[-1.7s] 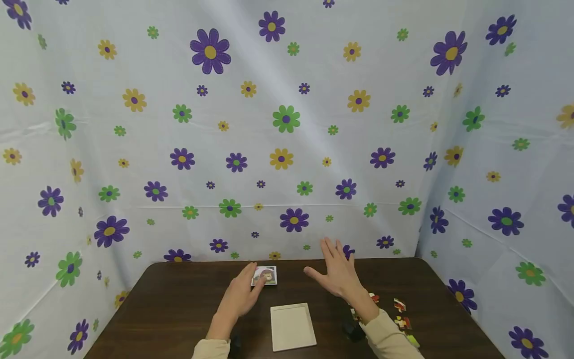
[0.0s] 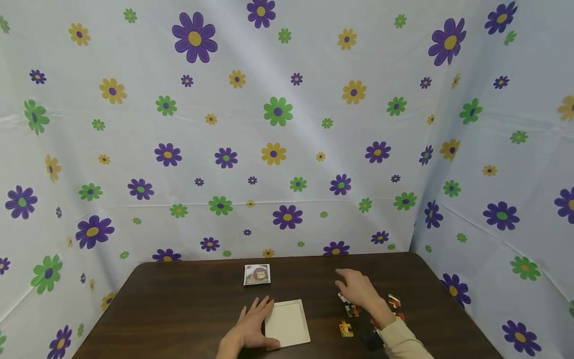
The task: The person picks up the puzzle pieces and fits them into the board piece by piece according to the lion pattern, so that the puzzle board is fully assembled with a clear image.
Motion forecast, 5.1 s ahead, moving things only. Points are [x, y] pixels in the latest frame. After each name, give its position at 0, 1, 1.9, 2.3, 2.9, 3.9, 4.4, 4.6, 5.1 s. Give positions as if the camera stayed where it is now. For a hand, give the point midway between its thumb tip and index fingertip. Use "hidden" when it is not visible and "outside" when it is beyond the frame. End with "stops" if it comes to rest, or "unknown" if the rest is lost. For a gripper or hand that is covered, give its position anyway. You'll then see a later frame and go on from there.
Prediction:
white puzzle piece with pink mark: [343, 297] [344, 294] [337, 292] [310, 294] [286, 304] [276, 305] stops
right hand: [336, 280] [344, 297] [337, 290] [310, 293] [286, 306] [275, 314] stops

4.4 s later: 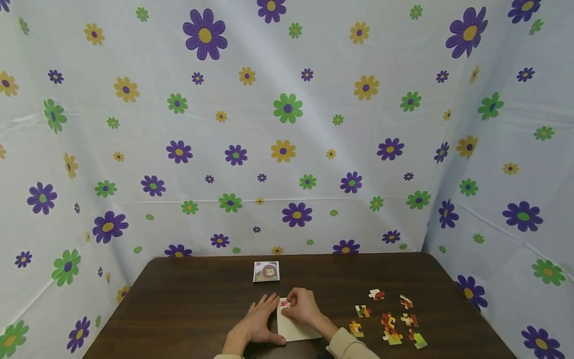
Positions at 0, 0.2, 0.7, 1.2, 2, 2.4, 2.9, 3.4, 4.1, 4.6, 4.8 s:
right hand: [284, 311] [283, 311] [285, 313] [283, 315] [281, 316] [280, 304] [307, 281] [342, 275] [372, 283] [379, 297] [378, 300]

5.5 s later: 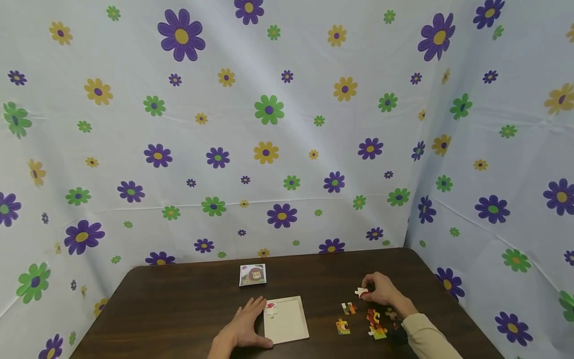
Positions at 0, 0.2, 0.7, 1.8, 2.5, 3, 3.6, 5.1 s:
white puzzle piece with red-brown mane: [362, 293] [362, 291] [355, 265] [309, 276] [293, 287] [288, 295] [286, 299] [281, 306]
right hand: [366, 298] [367, 291] [359, 265] [308, 277] [293, 288] [288, 298] [286, 301] [281, 309]

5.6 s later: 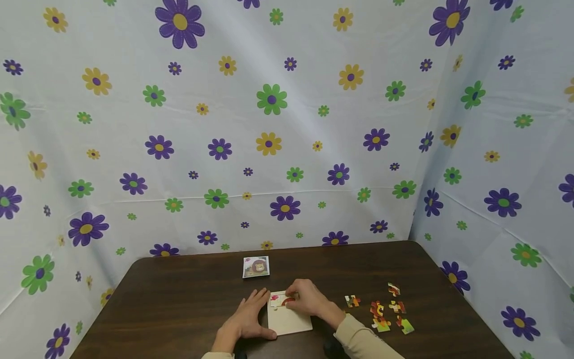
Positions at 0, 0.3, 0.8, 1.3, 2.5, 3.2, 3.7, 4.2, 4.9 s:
right hand: [286, 305] [284, 304] [282, 307] [282, 306] [286, 303] [319, 281] [351, 282] [375, 285] [390, 289]

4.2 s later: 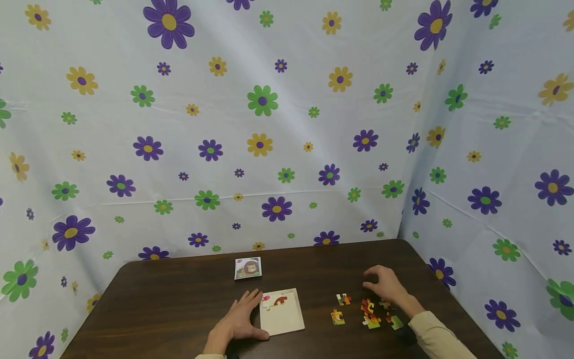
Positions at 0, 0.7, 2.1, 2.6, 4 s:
cream and red corner puzzle piece: [383, 286] [383, 284] [347, 266] [313, 269] [291, 296]
right hand: [366, 283] [381, 287] [349, 265] [315, 269] [288, 298]

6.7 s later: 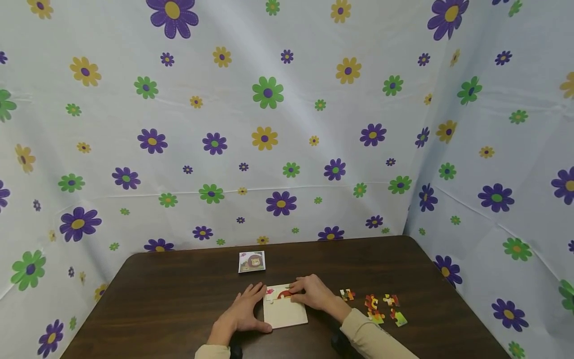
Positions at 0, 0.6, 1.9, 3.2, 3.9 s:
white, green and orange puzzle piece: [346, 294] [346, 294] [347, 296] [319, 287] [278, 307]
right hand: [288, 299] [288, 302] [349, 303] [320, 290] [277, 306]

